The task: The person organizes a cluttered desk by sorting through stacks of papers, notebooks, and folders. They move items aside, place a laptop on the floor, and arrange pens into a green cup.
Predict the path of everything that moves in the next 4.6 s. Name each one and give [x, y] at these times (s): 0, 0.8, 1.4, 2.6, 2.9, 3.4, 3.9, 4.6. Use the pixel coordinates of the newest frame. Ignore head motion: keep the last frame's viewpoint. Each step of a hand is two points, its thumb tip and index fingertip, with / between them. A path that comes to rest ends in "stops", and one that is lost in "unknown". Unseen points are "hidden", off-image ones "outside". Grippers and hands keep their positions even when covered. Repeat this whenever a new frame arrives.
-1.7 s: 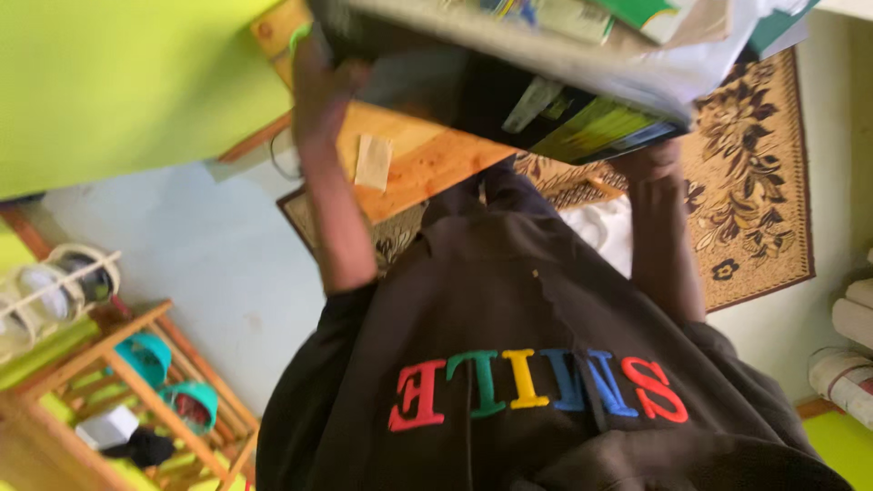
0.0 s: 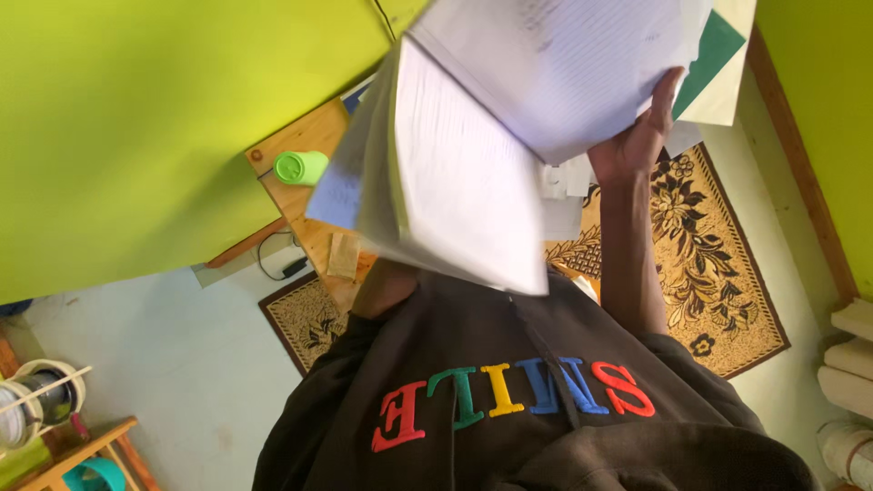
black counter book: [505, 130] [501, 82] [380, 139] [422, 144] [390, 175] [376, 184] [371, 198] [371, 198]
left hand: [413, 126]/[469, 119] [411, 116]/[439, 110] [357, 131]/[358, 120] [409, 150]/[354, 126] [383, 187]/[345, 183] [362, 202]/[343, 210] [456, 161]/[444, 142] [473, 111]/[452, 88]
right hand: [684, 81]/[648, 49] [796, 51]/[797, 10] [444, 205]/[445, 196] [585, 169]/[584, 177] [550, 177]/[543, 182] [539, 194]/[536, 192] [553, 150]/[553, 157] [505, 153]/outside

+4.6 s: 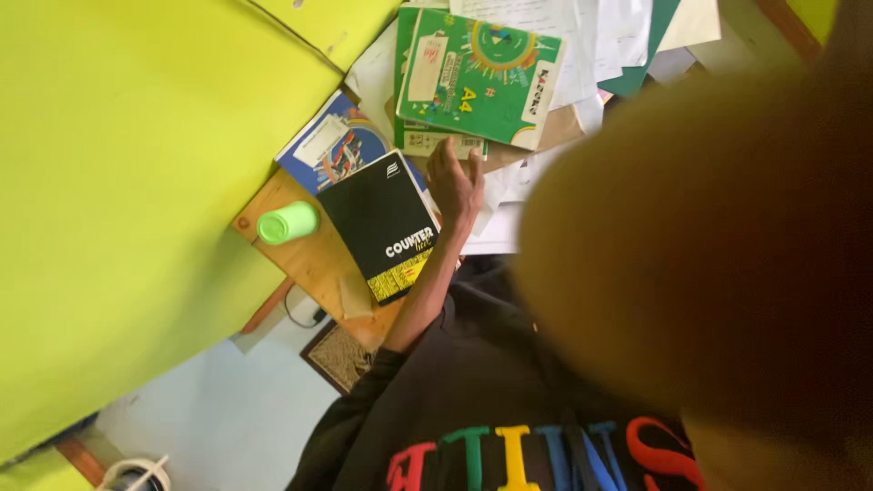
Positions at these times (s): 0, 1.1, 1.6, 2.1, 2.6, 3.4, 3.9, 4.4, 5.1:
green A4 Kasuku notebook: [480, 79] [480, 79] [480, 79] [480, 79] [577, 79] [501, 128] [470, 188] [368, 228] [379, 138]
green notebook with colourful shapes: [434, 139] [434, 139] [434, 139] [434, 139] [434, 139] [434, 139] [434, 139] [517, 219] [392, 221]
left hand: [475, 151]/[448, 136] [478, 180]/[455, 158] [494, 169]/[481, 128] [492, 169]/[481, 118] [478, 155]/[448, 122] [439, 172]/[428, 161] [449, 234]/[453, 232] [428, 274]/[468, 289] [386, 255]/[376, 254]
right hand: [691, 412]/[671, 280] [470, 162]/[488, 88] [498, 165]/[514, 124] [502, 165]/[515, 124] [548, 175]/[581, 143] [531, 175]/[527, 169] [513, 191]/[507, 189] [592, 211]/[569, 209] [521, 208]/[515, 212]

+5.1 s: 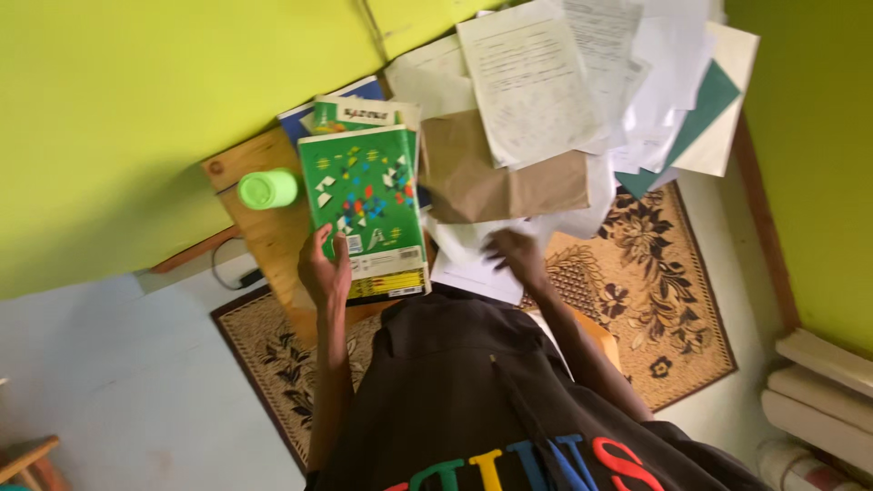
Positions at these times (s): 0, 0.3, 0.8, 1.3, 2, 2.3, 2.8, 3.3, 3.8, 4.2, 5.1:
bunch of loose white papers: [532, 82] [532, 82] [570, 80] [575, 138] [649, 121] [674, 75] [553, 122] [517, 126] [512, 114] [505, 70] [391, 176]
large brown envelope: [498, 175] [498, 175] [498, 175] [498, 175] [528, 140] [571, 97] [435, 112] [415, 106] [406, 98] [379, 88] [314, 63]
left hand: [343, 234]/[333, 229] [408, 220]/[402, 212] [448, 218]/[443, 206] [486, 187]/[473, 176] [519, 225]/[495, 171] [504, 171]/[481, 135] [405, 179]/[409, 184] [474, 191]/[418, 173] [447, 168]/[437, 178] [391, 171]/[407, 174] [234, 237]/[225, 243]
right hand: [498, 234]/[490, 236] [582, 118]/[624, 116] [623, 120]/[619, 129] [588, 202]/[589, 204] [602, 194]/[599, 188] [634, 164]/[625, 159] [528, 207]/[529, 208] [603, 161]/[591, 189] [522, 151]/[535, 154] [457, 170]/[474, 148] [604, 160]/[615, 164]

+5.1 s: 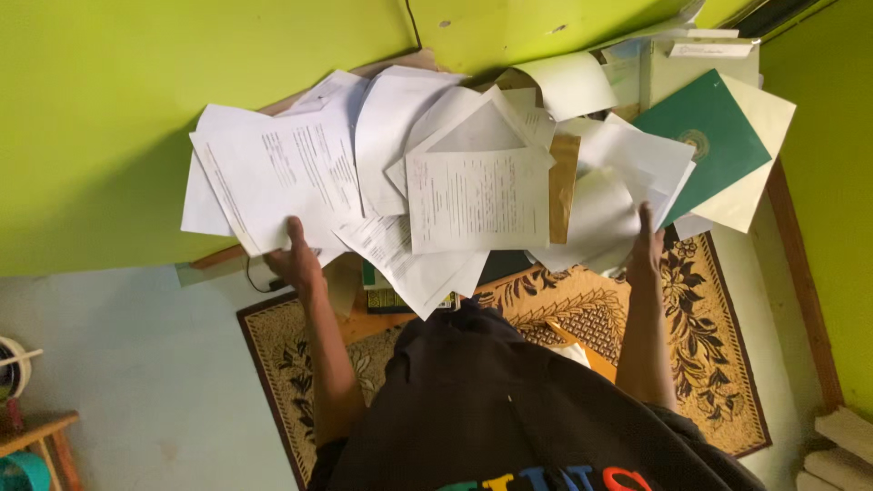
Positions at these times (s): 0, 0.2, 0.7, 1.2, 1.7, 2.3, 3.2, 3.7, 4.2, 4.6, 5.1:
bunch of loose white papers: [436, 184] [460, 176] [463, 184] [450, 186] [514, 184] [479, 131] [513, 143] [569, 116] [499, 161] [483, 182] [482, 190]
large brown envelope: [396, 65] [413, 54] [439, 66] hidden hidden hidden hidden hidden hidden hidden hidden
left hand: [280, 217]/[268, 222] [332, 216]/[334, 228] [404, 244]/[392, 243] [407, 261]/[407, 255] [391, 258]/[379, 245] [296, 230]/[297, 221] [410, 199]/[355, 191] [444, 193]/[381, 138] [367, 185]/[360, 181] [353, 197]/[354, 200] [395, 217]/[388, 221]
right hand: [647, 202]/[656, 209] [601, 216]/[625, 212] [560, 183]/[556, 176] [479, 180]/[482, 172] [632, 96]/[642, 70] [572, 175]/[561, 186] [540, 170]/[552, 181] [719, 100]/[740, 100] [605, 144]/[604, 150] [570, 190]/[570, 185] [524, 223]/[528, 223]

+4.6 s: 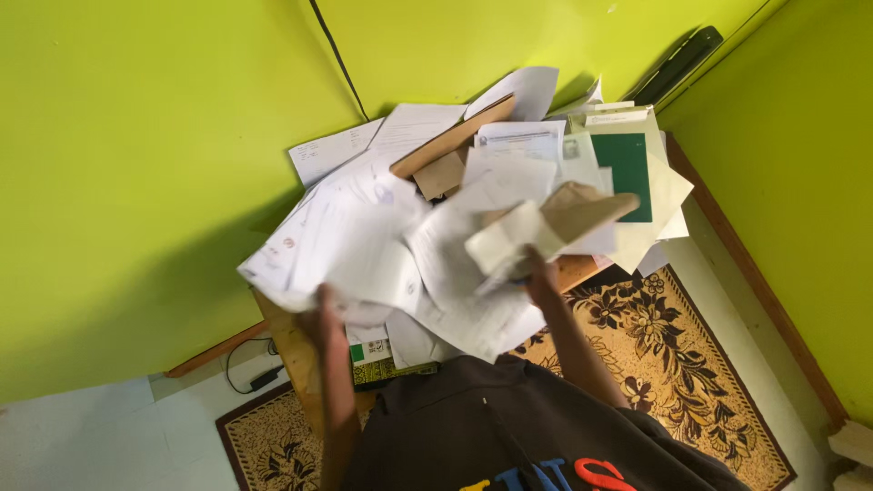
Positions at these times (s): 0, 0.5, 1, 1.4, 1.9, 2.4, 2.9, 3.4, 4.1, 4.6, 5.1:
bunch of loose white papers: [430, 245] [428, 246] [427, 250] [428, 230] [414, 211] [409, 241] [378, 225] [350, 273] stops
dark green folder with cream folders: [618, 172] [618, 172] [618, 172] [618, 172] [618, 172] [618, 172] [618, 172] [696, 89] [651, 98] [581, 161] [541, 191]
silver HP laptop: hidden hidden hidden hidden hidden hidden hidden hidden [621, 131] [621, 131] [590, 114]
left hand: [328, 289]/[329, 292] [369, 301]/[364, 307] [384, 323]/[381, 319] [337, 318]/[321, 300] [425, 324]/[430, 292] [416, 272]/[386, 243] [433, 215]/[411, 194] [563, 241]/[569, 186] [536, 216]/[521, 187] [534, 248]/[522, 220] [511, 272]/[518, 230]
right hand: [521, 250]/[520, 247] [486, 286]/[493, 287] [498, 283]/[503, 277] [553, 197]/[549, 184] [496, 162]/[499, 162] [504, 204]/[549, 221] [651, 210]/[660, 210] [632, 173]/[653, 185] [573, 178]/[541, 179] [566, 208]/[550, 206] [602, 175]/[622, 173]

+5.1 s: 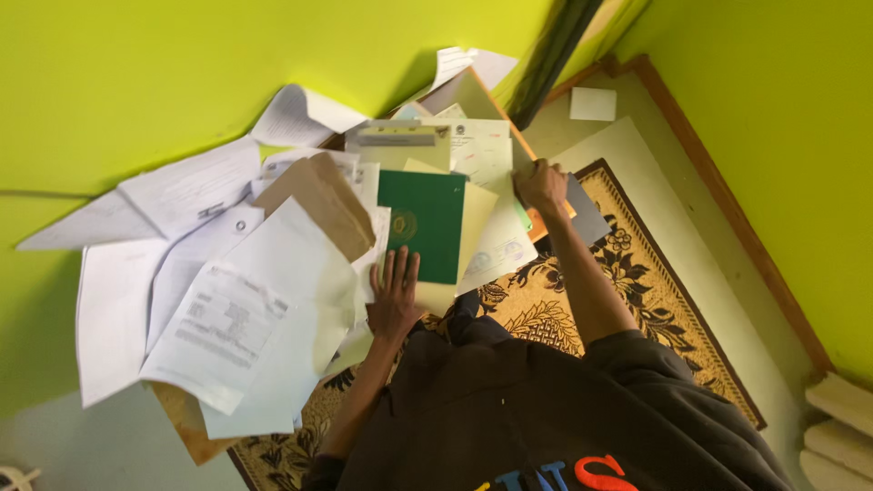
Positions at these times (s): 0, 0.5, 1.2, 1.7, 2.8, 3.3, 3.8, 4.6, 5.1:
dark green folder with cream folders: [415, 225] [418, 230] [442, 216] [465, 213] [496, 170] stops
silver HP laptop: [484, 109] [504, 137] [540, 187] [595, 203] [560, 263] [523, 355] [648, 337] [657, 201] [631, 199]
left hand: [416, 295]/[413, 255] [444, 297]/[417, 262] [460, 289]/[443, 252] [477, 301]/[472, 253] [424, 303]/[422, 296] [490, 364]/[495, 345] [603, 353]/[602, 350] [567, 341]/[562, 336] [581, 344]/[572, 338]
right hand: [513, 172]/[537, 164] [497, 205]/[500, 196] [537, 210]/[548, 208] [624, 239]/[632, 232] [607, 308]/[611, 317] [565, 401]/[549, 404] [629, 407]/[619, 394] [666, 248]/[659, 246] [641, 236]/[632, 236]

